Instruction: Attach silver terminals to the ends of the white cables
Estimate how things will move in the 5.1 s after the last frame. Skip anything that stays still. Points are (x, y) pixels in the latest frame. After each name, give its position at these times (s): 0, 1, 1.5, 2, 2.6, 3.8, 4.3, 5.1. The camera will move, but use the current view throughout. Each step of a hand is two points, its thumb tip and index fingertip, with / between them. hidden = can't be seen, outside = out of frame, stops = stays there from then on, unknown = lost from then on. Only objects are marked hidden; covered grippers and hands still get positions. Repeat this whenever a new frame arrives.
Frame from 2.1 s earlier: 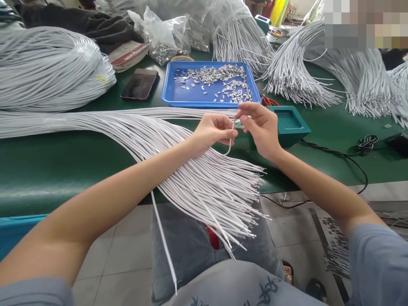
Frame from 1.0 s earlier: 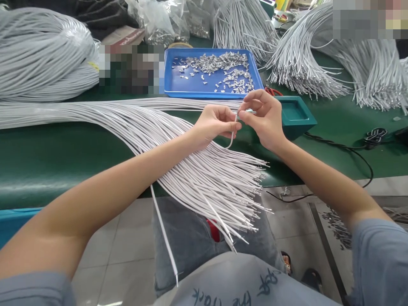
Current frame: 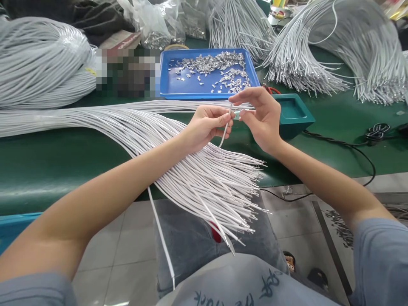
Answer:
left hand: (237, 112)/(235, 119) (242, 117)/(233, 123) (242, 119)/(233, 124) (242, 117)/(234, 128) (240, 118)/(234, 127) (240, 120)/(236, 125) (243, 121)/(236, 127) (244, 123)/(232, 126)
right hand: (235, 109)/(236, 97) (233, 110)/(232, 100) (234, 110)/(229, 100) (238, 106)/(228, 103) (244, 97)/(234, 108) (235, 105)/(236, 94) (229, 114)/(235, 98) (228, 115)/(233, 101)

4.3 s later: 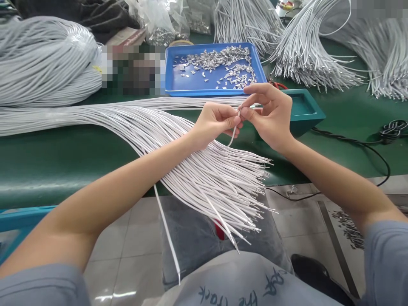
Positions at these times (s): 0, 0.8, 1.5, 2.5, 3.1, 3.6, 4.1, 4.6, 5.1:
white cable: (233, 136) (233, 137) (237, 120) (229, 132) (229, 130) (231, 132) stops
left hand: (250, 117)/(242, 124) (251, 120)/(237, 123) (237, 116)/(235, 120) (242, 115)/(237, 120) (234, 109)/(237, 108) (234, 116)/(236, 107) (236, 118)/(234, 111) stops
right hand: (235, 110)/(242, 93) (234, 111)/(239, 97) (238, 121)/(239, 111) (240, 105)/(237, 113) (245, 102)/(242, 102) (248, 118)/(252, 114) (249, 115)/(254, 112) (248, 116)/(254, 115) (259, 97)/(252, 98)

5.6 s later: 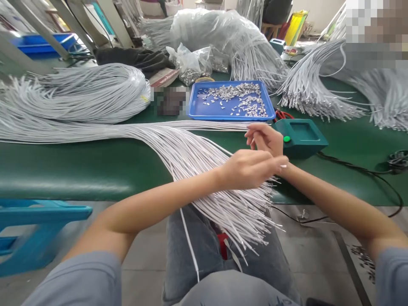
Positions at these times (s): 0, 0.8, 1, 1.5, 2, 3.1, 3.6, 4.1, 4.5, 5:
white cable: (280, 167) (265, 163) (271, 166) (257, 185) stops
white cable: hidden hidden hidden (239, 127) (244, 112) (242, 142) (243, 149) stops
left hand: (270, 165)/(278, 163) (271, 163)/(270, 164) (271, 164)/(273, 165) (225, 128)/(225, 131) (226, 119)/(227, 122) (261, 131)/(254, 135) (259, 135)/(251, 138) (261, 138)/(252, 140) stops
right hand: (254, 130)/(244, 128) (240, 149)/(243, 153) (240, 146)/(237, 148) (239, 142)/(236, 144) (239, 144)/(235, 145) (234, 173)/(225, 174) (254, 127)/(251, 113) (251, 131)/(248, 122) (252, 131)/(252, 128) (255, 126)/(253, 119)

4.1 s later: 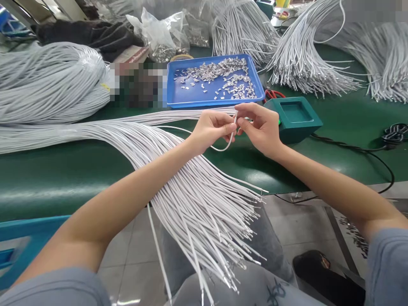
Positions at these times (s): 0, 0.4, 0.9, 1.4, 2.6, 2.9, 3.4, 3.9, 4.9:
right hand: (235, 120)/(231, 109) (236, 120)/(236, 116) (239, 113)/(237, 104) (236, 119)/(236, 108) (236, 119)/(239, 107) (239, 117)/(237, 107) (241, 116)/(234, 118) (237, 117)/(240, 111) (243, 110)/(239, 107)

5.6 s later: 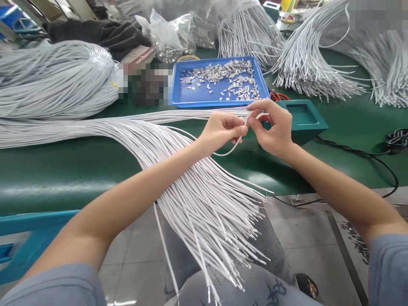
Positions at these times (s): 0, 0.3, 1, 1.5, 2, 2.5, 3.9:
white cable: (236, 144) (244, 121) (228, 141) (228, 141) (229, 141) (230, 146) (229, 145)
left hand: (259, 129)/(245, 132) (245, 123)/(240, 130) (241, 122)/(238, 128) (238, 126)/(238, 127) (236, 121)/(239, 125) (233, 128)/(238, 118) (235, 130)/(237, 121)
right hand: (246, 120)/(244, 114) (245, 122)/(251, 114) (242, 119)/(233, 115) (241, 120)/(239, 126) (242, 118)/(243, 126) (252, 126)/(258, 123) (248, 128)/(253, 127)

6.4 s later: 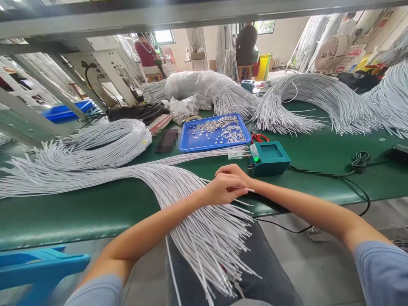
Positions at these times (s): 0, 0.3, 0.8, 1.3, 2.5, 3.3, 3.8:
white cable: (249, 190) (223, 176) stops
left hand: (247, 189)/(246, 189) (234, 161)/(230, 163) (237, 163)/(231, 163) (236, 163)/(231, 163) (238, 165)/(232, 164) (234, 158)/(230, 162) (237, 161)/(232, 167)
right hand: (221, 178)/(219, 179) (229, 158)/(226, 150) (229, 158)/(228, 153) (230, 158)/(229, 155) (229, 157)/(232, 151) (234, 155)/(233, 151) (229, 158)/(230, 149)

